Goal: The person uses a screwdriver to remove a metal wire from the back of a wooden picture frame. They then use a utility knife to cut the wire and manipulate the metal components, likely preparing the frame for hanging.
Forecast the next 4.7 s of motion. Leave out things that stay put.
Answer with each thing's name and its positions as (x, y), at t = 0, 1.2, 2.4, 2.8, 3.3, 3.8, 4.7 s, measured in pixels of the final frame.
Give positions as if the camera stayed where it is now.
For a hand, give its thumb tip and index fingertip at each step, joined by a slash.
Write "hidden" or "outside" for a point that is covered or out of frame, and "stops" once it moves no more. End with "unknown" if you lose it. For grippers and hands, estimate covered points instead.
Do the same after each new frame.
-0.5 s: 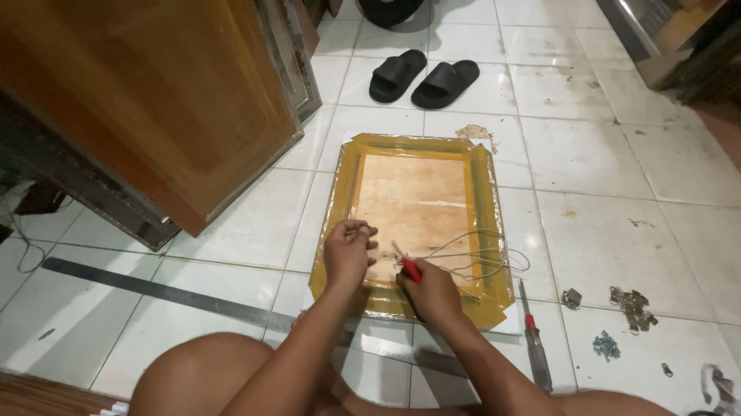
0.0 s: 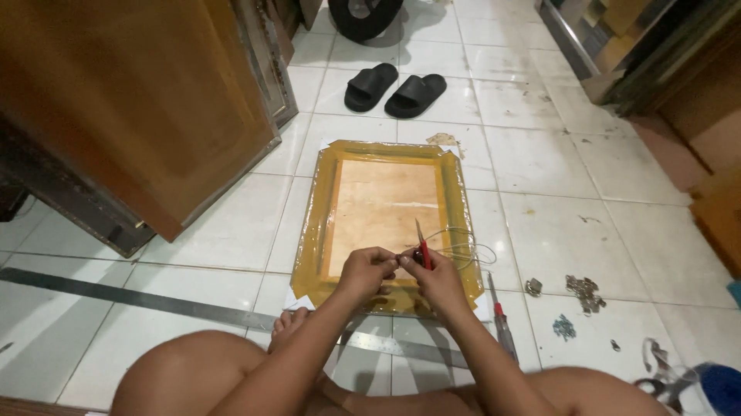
thin metal wire: (452, 247) (438, 247) (433, 251) (427, 250) (429, 246) (452, 246) (442, 220)
red utility knife: (424, 251) (637, 231) (611, 289) (605, 260) (445, 255) (432, 258) (563, 242)
left hand: (393, 264)/(395, 260) (393, 265)/(390, 251) (395, 260)/(393, 255) (371, 250)/(369, 246) (374, 271)/(376, 262) (393, 266)/(395, 263) (358, 217)/(359, 228)
right hand: (400, 257)/(403, 255) (596, 231)/(603, 240) (600, 282)/(590, 287) (589, 268)/(588, 279) (424, 264)/(435, 268) (407, 262)/(407, 259) (563, 218)/(556, 220)

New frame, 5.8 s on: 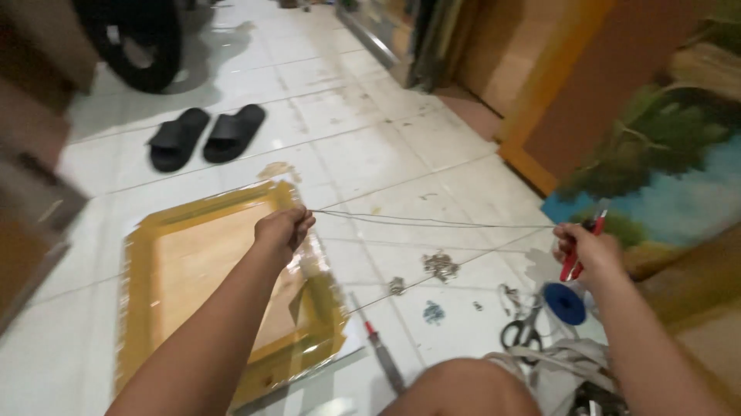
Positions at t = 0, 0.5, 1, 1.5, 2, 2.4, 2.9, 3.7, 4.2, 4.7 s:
wooden picture frame: (226, 289) (226, 289) (226, 289) (226, 289) (226, 289) (226, 289) (226, 289) (226, 289) (221, 285) (289, 192)
thin metal wire: (431, 222) (473, 223) (473, 222) (465, 224) stops
red utility knife: (582, 243) (590, 237) (601, 240) (493, 295) (464, 347) (447, 348) (371, 379) (359, 413) (359, 413) hidden
left hand: (304, 211)/(306, 210) (394, 170)/(387, 168) (391, 180)/(357, 186) (310, 228)/(276, 220) (211, 400)/(191, 360) (224, 398)/(226, 364) outside/(273, 383) (212, 368)/(204, 358) (95, 366)/(92, 378) (184, 317)/(204, 293)
right hand: (566, 222)/(562, 226) (571, 241)/(574, 239) (580, 244)/(585, 241) (478, 264)/(481, 271) (463, 327)/(480, 329) (448, 316)/(461, 325) (374, 323)/(387, 319) (343, 326)/(358, 306) (289, 401)/(288, 332) (294, 310)/(296, 277)

